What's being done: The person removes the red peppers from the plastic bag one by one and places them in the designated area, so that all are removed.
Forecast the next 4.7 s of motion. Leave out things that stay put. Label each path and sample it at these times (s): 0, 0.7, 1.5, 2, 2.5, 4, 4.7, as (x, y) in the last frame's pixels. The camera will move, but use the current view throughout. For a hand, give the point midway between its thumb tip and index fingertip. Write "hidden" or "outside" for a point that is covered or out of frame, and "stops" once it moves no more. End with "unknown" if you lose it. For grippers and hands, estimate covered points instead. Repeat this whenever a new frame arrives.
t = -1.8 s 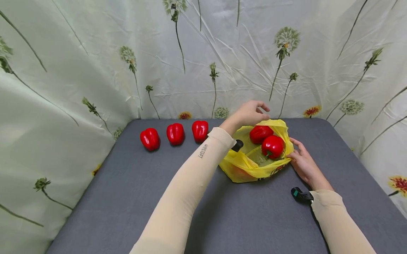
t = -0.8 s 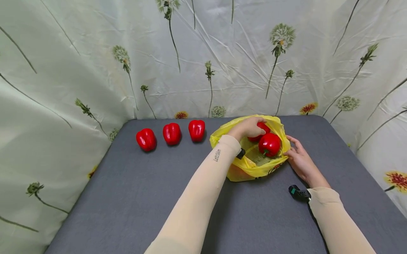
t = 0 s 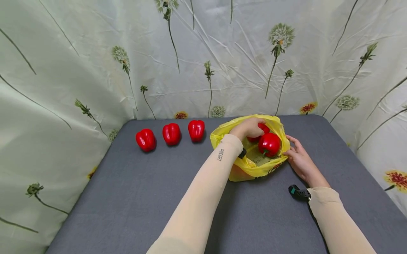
red bell pepper: (261, 131) (263, 130) (263, 131) (263, 134) (263, 134) (255, 132) (253, 124)
left hand: (263, 127) (262, 126) (262, 128) (260, 131) (263, 133) (257, 129) (256, 120)

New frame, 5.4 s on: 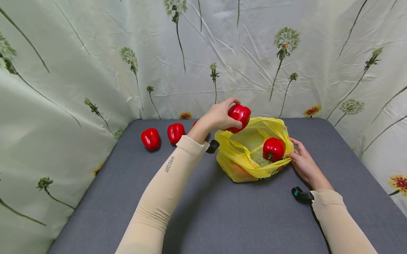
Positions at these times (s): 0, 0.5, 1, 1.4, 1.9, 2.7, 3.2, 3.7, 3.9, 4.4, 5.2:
red bell pepper: (238, 118) (215, 122) (189, 133) (170, 142) (153, 154) (142, 161) (144, 160) stops
left hand: (239, 114) (215, 119) (188, 130) (168, 140) (151, 151) (139, 158) (141, 156) (140, 138) (153, 125) (204, 113) (269, 123)

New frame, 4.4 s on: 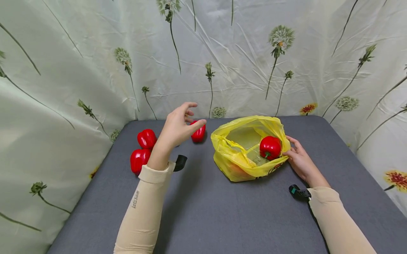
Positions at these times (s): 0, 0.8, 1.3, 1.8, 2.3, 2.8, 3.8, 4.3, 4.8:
left hand: (200, 113) (266, 121) (276, 136) (272, 142) (269, 144) (271, 146) (267, 151) (265, 150) (268, 149)

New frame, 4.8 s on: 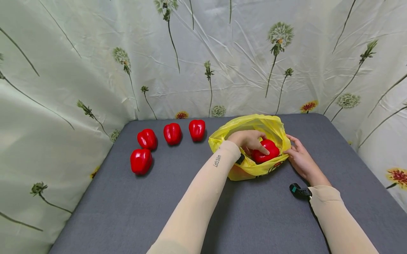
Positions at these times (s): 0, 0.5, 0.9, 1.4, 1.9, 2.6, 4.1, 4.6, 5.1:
red bell pepper: (265, 151) (266, 141) (260, 132) (239, 124) (209, 129) (182, 142) (172, 160) stops
left hand: (268, 148) (267, 137) (260, 128) (237, 119) (207, 123) (179, 137) (169, 155) (167, 156) (169, 132)

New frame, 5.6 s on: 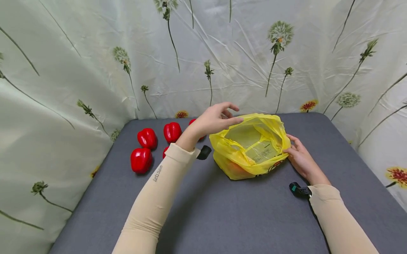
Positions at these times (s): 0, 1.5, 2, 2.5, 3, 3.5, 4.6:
red bell pepper: hidden (243, 162) (247, 159) (250, 157) (253, 156) (255, 154) (265, 150)
left hand: (239, 117) (240, 153) (241, 149) (246, 147) (252, 149) (254, 145) (265, 144)

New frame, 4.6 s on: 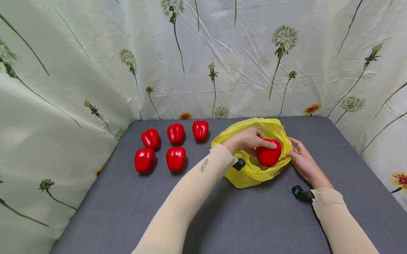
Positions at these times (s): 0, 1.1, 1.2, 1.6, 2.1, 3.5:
red bell pepper: (268, 152) (245, 133) (241, 132) (223, 130) (205, 133) (203, 151)
left hand: (269, 147) (243, 126) (238, 125) (220, 123) (203, 126) (200, 147)

